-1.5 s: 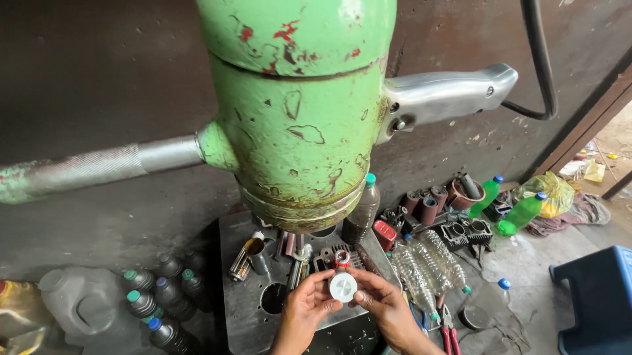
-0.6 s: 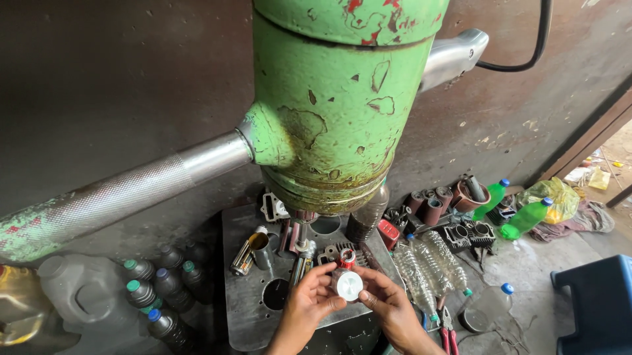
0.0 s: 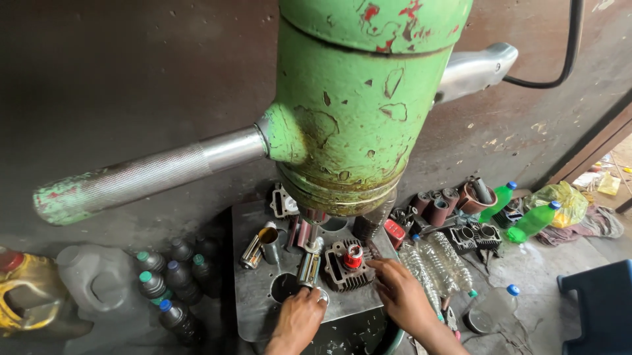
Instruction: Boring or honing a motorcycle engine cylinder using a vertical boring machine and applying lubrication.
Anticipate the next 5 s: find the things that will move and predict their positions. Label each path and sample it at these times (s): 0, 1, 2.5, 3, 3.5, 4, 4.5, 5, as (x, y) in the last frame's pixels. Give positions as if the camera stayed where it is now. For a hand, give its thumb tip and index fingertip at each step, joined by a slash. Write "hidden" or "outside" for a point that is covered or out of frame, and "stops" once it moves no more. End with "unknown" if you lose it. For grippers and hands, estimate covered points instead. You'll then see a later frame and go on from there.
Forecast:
green honing machine with side handles: (354, 99) (389, 93) (437, 109) (447, 98) (438, 107) (436, 104) (432, 113) (425, 128)
silver piston: (321, 298) (334, 286) stops
honing tool with red collar: (354, 255) hidden hidden (377, 238) (371, 241) stops
finned engine cylinder block: (348, 266) (350, 272) (371, 250) stops
left hand: (315, 310)/(317, 305) (366, 213)/(335, 180) (390, 199)/(372, 186) (341, 182)/(327, 164) (304, 143)/(298, 147) (294, 139)/(291, 144) (292, 147)/(291, 152) (294, 160)/(293, 169)
right hand: (378, 287)/(368, 261) (359, 265)/(356, 258) (461, 184)/(481, 102) (464, 168)/(475, 97) (479, 132)/(486, 86) (494, 113)/(485, 89) (486, 123)/(479, 103) (483, 129)/(471, 114)

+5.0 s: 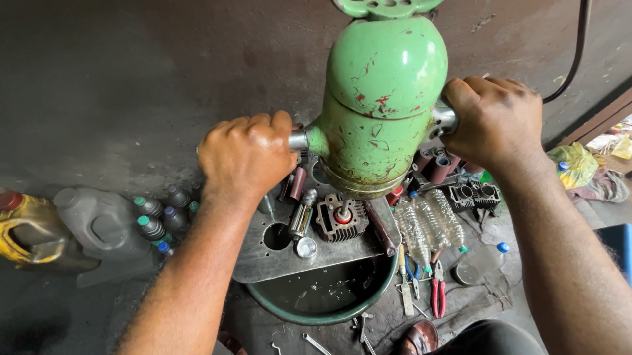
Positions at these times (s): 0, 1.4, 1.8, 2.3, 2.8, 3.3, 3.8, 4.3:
green honing machine with side handles: (380, 108) (396, 79) (391, 85) (391, 101) (384, 113) (378, 122) (386, 99) (396, 87)
left hand: (274, 132)/(272, 141) (266, 95)/(266, 98) (263, 104)/(261, 100) (267, 127)/(268, 131) (264, 144)/(268, 149) (278, 152)/(277, 157) (273, 131)/(267, 131) (261, 112)/(265, 106)
right hand: (462, 113)/(451, 97) (480, 87)/(487, 56) (483, 82)/(492, 74) (478, 114)/(474, 93) (463, 123)/(462, 112) (446, 125)/(444, 110) (460, 98)/(463, 89) (475, 82)/(491, 68)

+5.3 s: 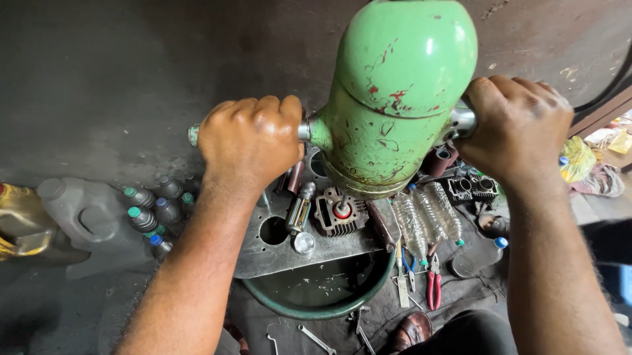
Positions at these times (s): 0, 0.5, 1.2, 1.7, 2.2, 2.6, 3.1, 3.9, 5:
green honing machine with side handles: (395, 101) (389, 108) (409, 72) (405, 77) (399, 98) (391, 110) (397, 89) (406, 79) (400, 113)
left hand: (276, 124)/(277, 129) (288, 144)/(287, 151) (281, 109)/(277, 99) (272, 100)/(270, 95) (278, 126)/(277, 130) (278, 139)/(280, 148) (287, 138)/(282, 130) (267, 102)/(267, 101) (293, 143)/(296, 152)
right hand: (484, 112)/(480, 109) (448, 104)/(448, 91) (481, 77)/(496, 55) (505, 99)/(504, 75) (489, 103)/(491, 109) (472, 111)/(469, 106) (471, 102)/(478, 78) (509, 99)/(512, 81) (461, 108)/(467, 104)

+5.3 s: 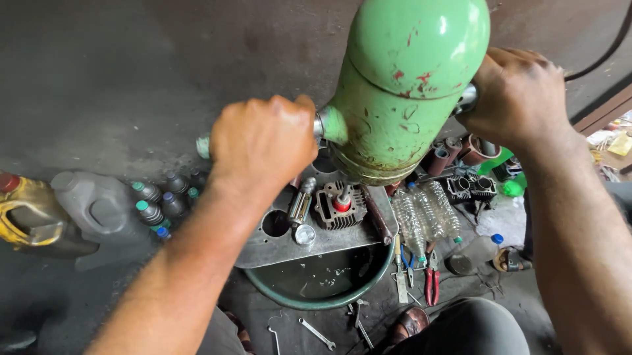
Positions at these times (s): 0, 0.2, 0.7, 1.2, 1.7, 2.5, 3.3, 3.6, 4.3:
green honing machine with side handles: (405, 89) (406, 79) (416, 67) (412, 78) (400, 89) (405, 83) (406, 72) (412, 74) (407, 81)
honing tool with red collar: (342, 203) (341, 203) (342, 198) (341, 204) (341, 206) (334, 200) stops
left hand: (294, 119)/(292, 119) (291, 119)/(287, 110) (281, 89)/(281, 85) (281, 101)/(280, 97) (284, 121)/(286, 122) (289, 117)/(287, 119) (293, 102)/(288, 105) (292, 106)/(291, 117) (292, 115)/(294, 130)
right hand: (470, 92)/(470, 76) (470, 79)/(478, 66) (481, 68)/(495, 37) (493, 92)/(501, 74) (481, 105)/(485, 99) (455, 78)/(482, 69) (447, 64)/(460, 34) (451, 65)/(460, 35) (440, 64)/(464, 39)

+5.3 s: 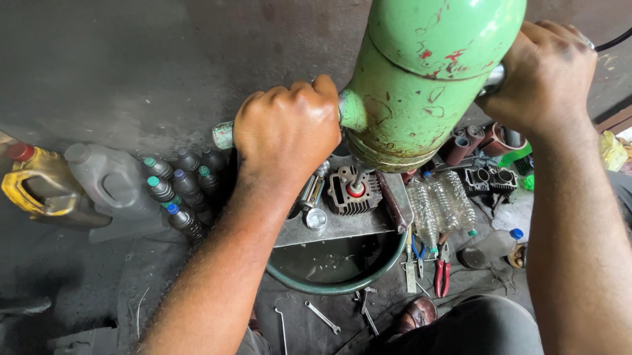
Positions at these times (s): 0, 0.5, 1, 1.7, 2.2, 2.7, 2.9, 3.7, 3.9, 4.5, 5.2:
green honing machine with side handles: (425, 74) (430, 83) (421, 75) (417, 92) (414, 89) (408, 87) (405, 83) (410, 90) (402, 97) (408, 92) (421, 86)
plastic bottle of dark lubricant with teal cap: hidden hidden hidden hidden (438, 158) (446, 164) (450, 165) hidden hidden hidden hidden
honing tool with red collar: (355, 188) (359, 188) (355, 187) (351, 186) (355, 189) (361, 192) (362, 191) (348, 174) (353, 182) (349, 193) (350, 190)
left hand: (306, 102)/(309, 118) (315, 114)/(315, 124) (305, 82)/(308, 74) (311, 79)/(308, 72) (306, 77)/(318, 66) (302, 81)/(311, 72) (299, 82)/(308, 72) (307, 99)/(310, 100) (305, 90)/(307, 98) (312, 96)/(311, 91) (314, 83)/(318, 86)
right hand: (489, 68)/(507, 66) (480, 78)/(499, 72) (495, 81)/(514, 54) (392, 150)/(401, 134) (412, 172)/(405, 163) (425, 172)/(417, 162) (429, 174)/(420, 161) (379, 164)/(389, 155) (343, 192)/(346, 171) (377, 185)/(409, 163) (478, 80)/(488, 56)

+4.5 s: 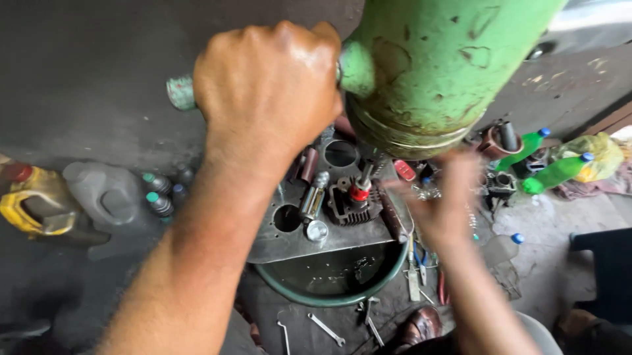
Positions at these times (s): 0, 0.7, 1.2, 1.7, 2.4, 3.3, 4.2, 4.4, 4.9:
green honing machine with side handles: (439, 54) (452, 50) (433, 55) (433, 51) (424, 49) (416, 52) (414, 61) (412, 64) (412, 71)
left hand: (309, 65)/(309, 57) (311, 44)/(317, 48) (311, 56)/(311, 55) (319, 60)/(313, 61) (306, 55)/(306, 48) (299, 67)/(298, 58) (296, 82)/(297, 78) (295, 84)/(297, 83) (295, 92)/(296, 93)
right hand: (390, 181)/(429, 153) (519, 46)/(534, 14) (505, 41)/(513, 20) (503, 40)/(519, 17) (511, 41)/(520, 13) (531, 58)/(534, 24) (533, 64)/(526, 43) (531, 66)/(524, 50) (522, 74)/(520, 60)

